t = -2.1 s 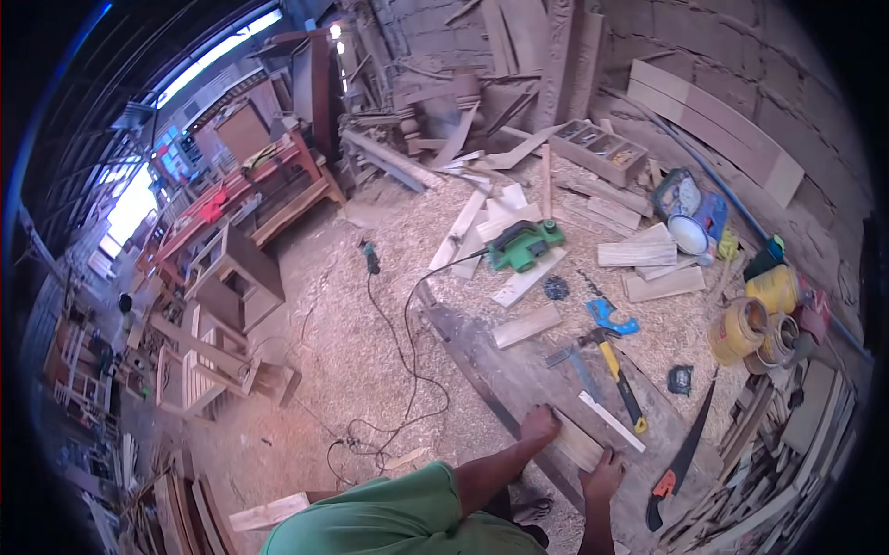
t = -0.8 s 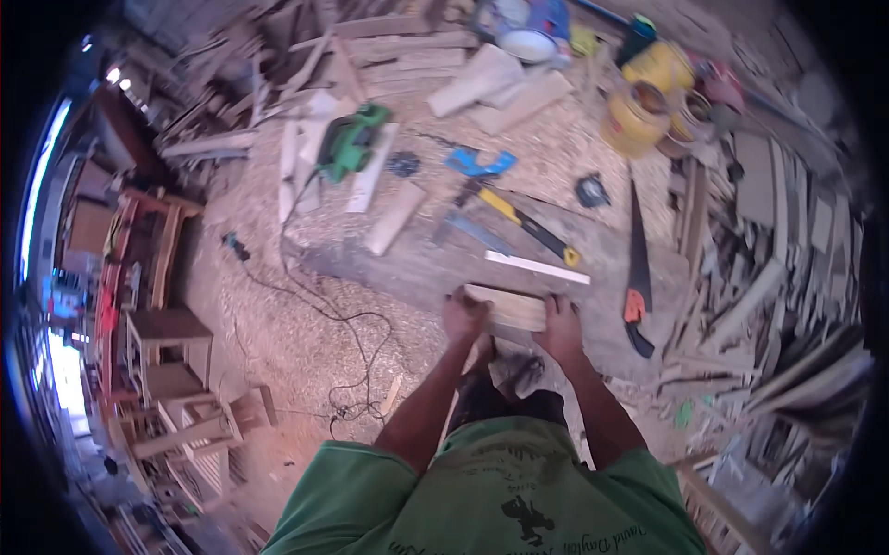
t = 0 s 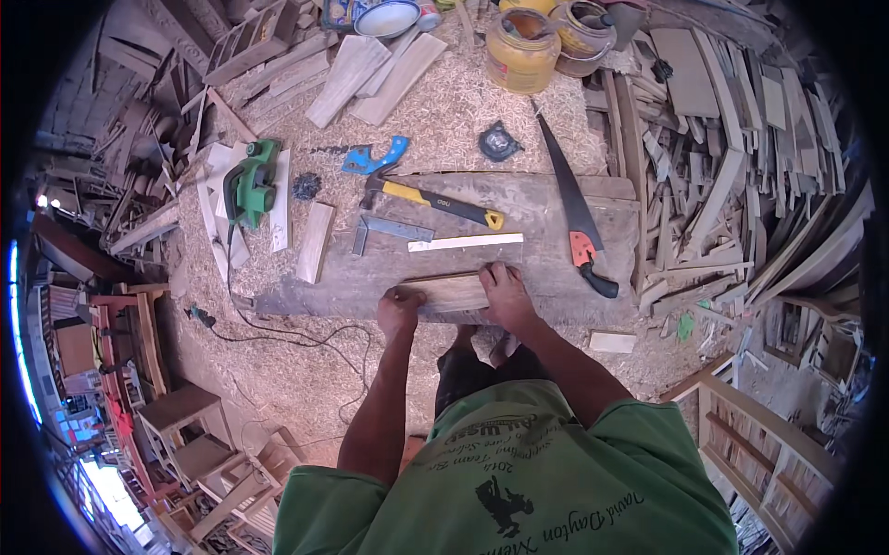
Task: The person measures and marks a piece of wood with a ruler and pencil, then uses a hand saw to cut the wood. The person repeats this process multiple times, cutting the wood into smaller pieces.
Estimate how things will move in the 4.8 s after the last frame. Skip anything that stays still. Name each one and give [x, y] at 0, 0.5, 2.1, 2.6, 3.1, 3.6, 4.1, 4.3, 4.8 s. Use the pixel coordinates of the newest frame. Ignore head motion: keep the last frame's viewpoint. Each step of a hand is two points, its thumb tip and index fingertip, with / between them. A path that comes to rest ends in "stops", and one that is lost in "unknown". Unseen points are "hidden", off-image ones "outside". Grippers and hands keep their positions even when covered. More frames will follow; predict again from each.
light wooden board with a knot: [450, 294] [450, 295] [474, 288] stops
short wooden block: [444, 290] [443, 292] [444, 290] [443, 290] [444, 290] [453, 292] [344, 268] stops
yellow pencil: hidden hidden hidden [515, 300] [493, 291] [517, 329] [519, 378] [532, 381] [541, 415]
metal try square: [388, 229] [388, 229] [388, 229] [388, 229] [388, 229] [388, 229] [388, 229] [391, 227] [479, 289]
left hand: [423, 297]/[407, 294] [420, 297]/[407, 295] [430, 293]/[417, 289] [425, 294]/[394, 290] [428, 294]/[389, 286] [443, 312]/[433, 267] [363, 249]/[348, 236] [373, 235]/[354, 229] [457, 269]/[460, 248]

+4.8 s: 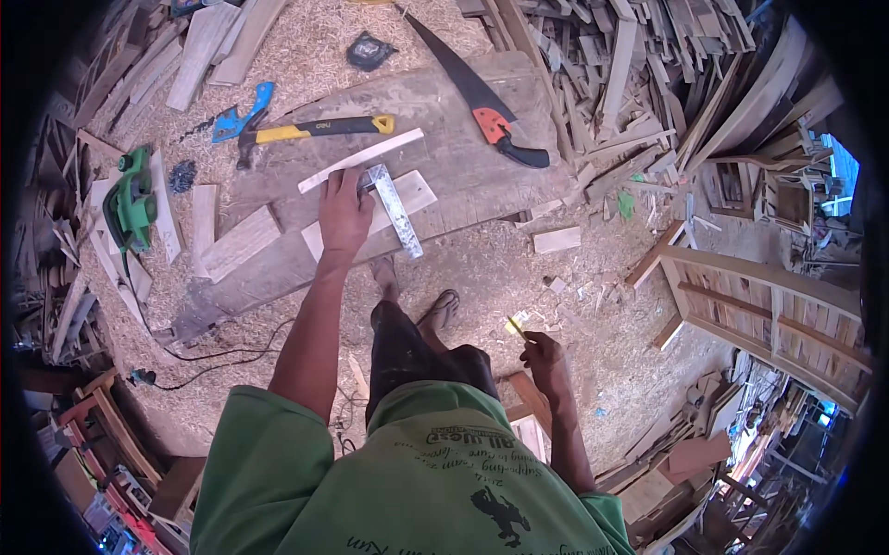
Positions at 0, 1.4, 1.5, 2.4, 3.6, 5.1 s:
light wooden board with a knot: [375, 215] [375, 215] [375, 215] [375, 215] [512, 99] [517, 100]
yellow pencil: [517, 327] [429, 234] [436, 229] hidden hidden hidden
metal try square: [390, 203] [397, 207] [397, 208] [363, 152] stops
hand saw with orange and black handle: [472, 90] [472, 90] [472, 90] [472, 90] [614, 101] [616, 122]
left hand: [360, 196]/[356, 171] [381, 189]/[373, 171] [376, 188]/[367, 171] [358, 183]/[340, 163] [524, 115]/[522, 77] [536, 81]/[515, 72]
right hand: [528, 344]/[526, 336] [444, 231]/[438, 222] [459, 235]/[454, 231] unknown

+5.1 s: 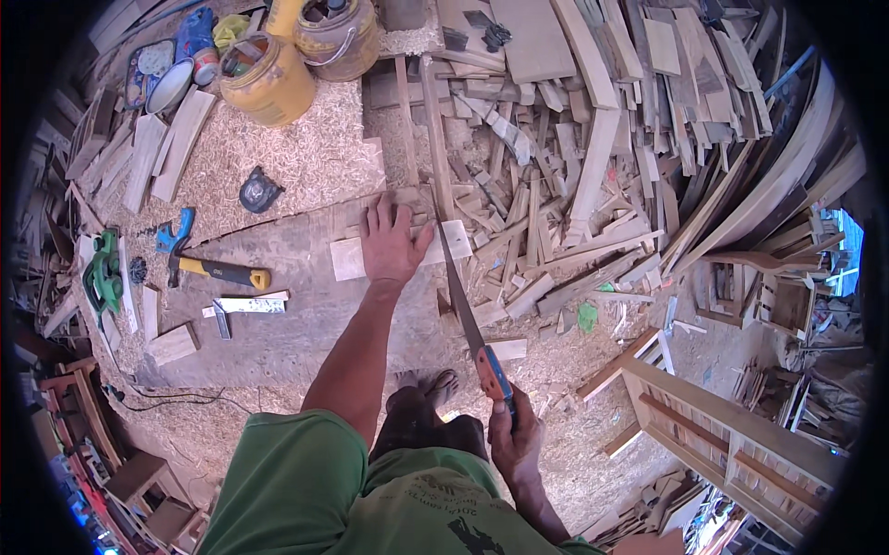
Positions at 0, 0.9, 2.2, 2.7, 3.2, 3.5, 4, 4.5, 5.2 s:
hand saw with orange and black handle: [468, 319] [455, 270] [449, 271] [447, 266] [449, 269] [444, 223] [445, 225] [447, 228] [456, 300]
right hand: [495, 405]/[500, 383] [481, 344]/[484, 338] [472, 332]/[477, 331] [474, 330]/[480, 330] [471, 332]/[478, 330] [465, 302]/[472, 301] [462, 298]/[469, 302] [462, 303]/[470, 298] [470, 365]/[478, 355]

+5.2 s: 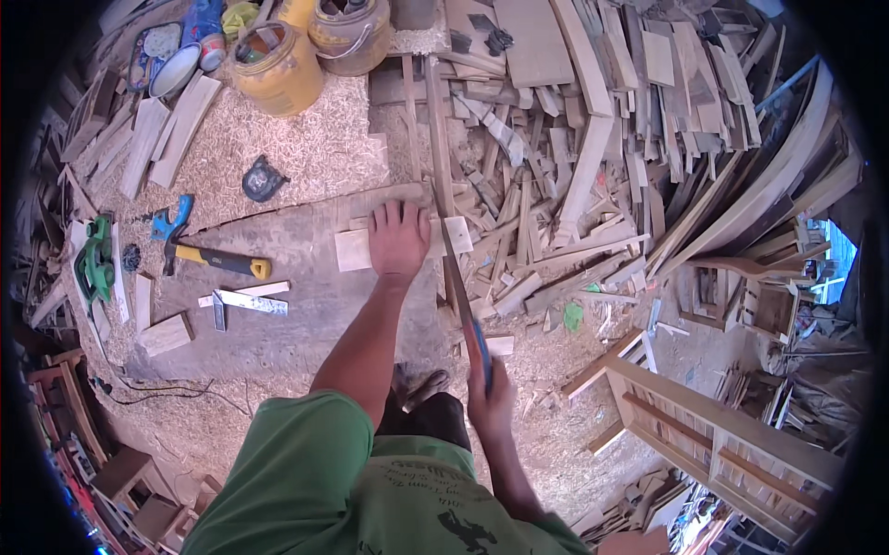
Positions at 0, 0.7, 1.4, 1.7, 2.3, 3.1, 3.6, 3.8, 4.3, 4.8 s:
hand saw with orange and black handle: [461, 294] [469, 316] [453, 238] [463, 310] [452, 233] [463, 345] [463, 352] [452, 246] [454, 265] [452, 244]
right hand: [472, 358]/[479, 348] [477, 384]/[480, 380] [464, 318]/[468, 315] [470, 378]/[476, 366] [458, 308]/[465, 301] [476, 423]/[479, 409] [470, 419]/[478, 403] [459, 325]/[467, 316] [459, 337]/[466, 332] [457, 315]/[465, 316]

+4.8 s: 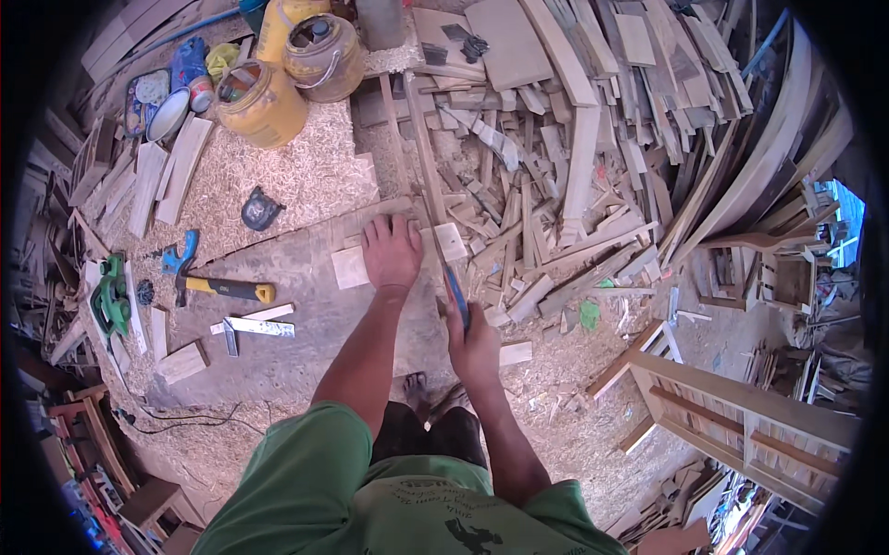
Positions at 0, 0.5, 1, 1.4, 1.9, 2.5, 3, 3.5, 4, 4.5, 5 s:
hand saw with orange and black handle: [440, 253] [440, 252] [444, 263] [456, 308] [456, 307] [443, 253] [447, 272] [444, 263] [445, 264] [443, 254] [443, 264]
right hand: [453, 322]/[463, 322] [455, 319]/[466, 323] [456, 323]/[468, 328] [469, 374]/[479, 372] [469, 372]/[481, 379] [455, 314]/[466, 322] [460, 332]/[470, 343] [459, 326]/[468, 335] [460, 331]/[471, 341] [456, 316]/[465, 322] [456, 322]/[466, 331]

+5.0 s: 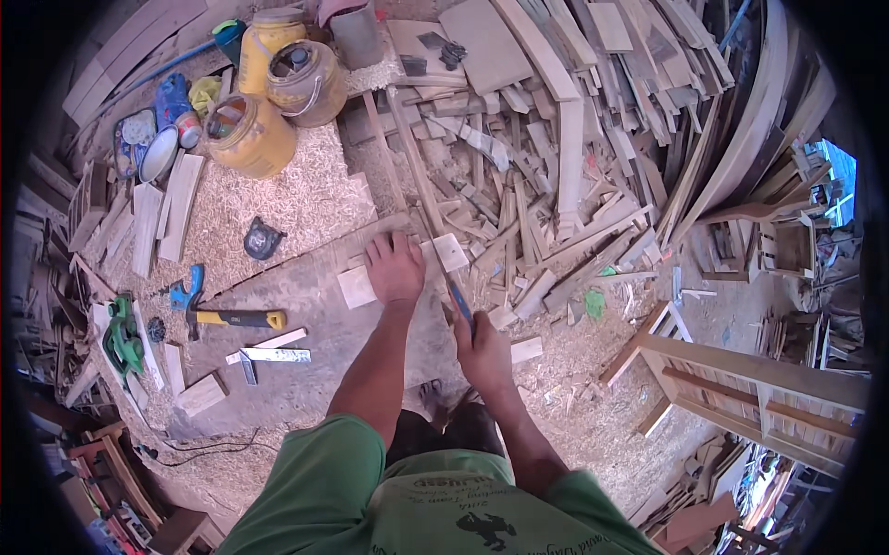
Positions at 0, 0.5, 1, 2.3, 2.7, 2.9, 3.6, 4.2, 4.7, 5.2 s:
light wooden board with a knot: [403, 271] [402, 269] [403, 271] [401, 274] [347, 371] [239, 381] [202, 381] [171, 380] stops
hand saw with orange and black handle: [444, 273] [447, 272] [450, 278] [477, 311] [401, 264] [354, 257] [365, 239] [370, 250] [362, 265] [362, 265]
long pale wooden plank: [146, 229] [146, 229] [146, 229] [146, 229] [146, 229] [146, 229] [149, 225] [161, 300] [221, 360] [301, 382]
left hand: [412, 244]/[399, 240] [412, 242]/[399, 239] [410, 242]/[399, 241] [407, 292]/[381, 257] [349, 396]/[325, 366] [245, 406]/[219, 388] [165, 259]/[140, 244] [152, 312]/[173, 299] [220, 370]/[233, 355] [302, 399]/[286, 369]
right hand: [463, 328]/[474, 335] [462, 329]/[475, 334] [466, 333]/[477, 340] [519, 361]/[526, 357] [428, 308]/[434, 276] [390, 334]/[387, 292] [408, 339]/[396, 299] [407, 330]/[395, 293] [412, 378]/[419, 346] [469, 445]/[485, 431]

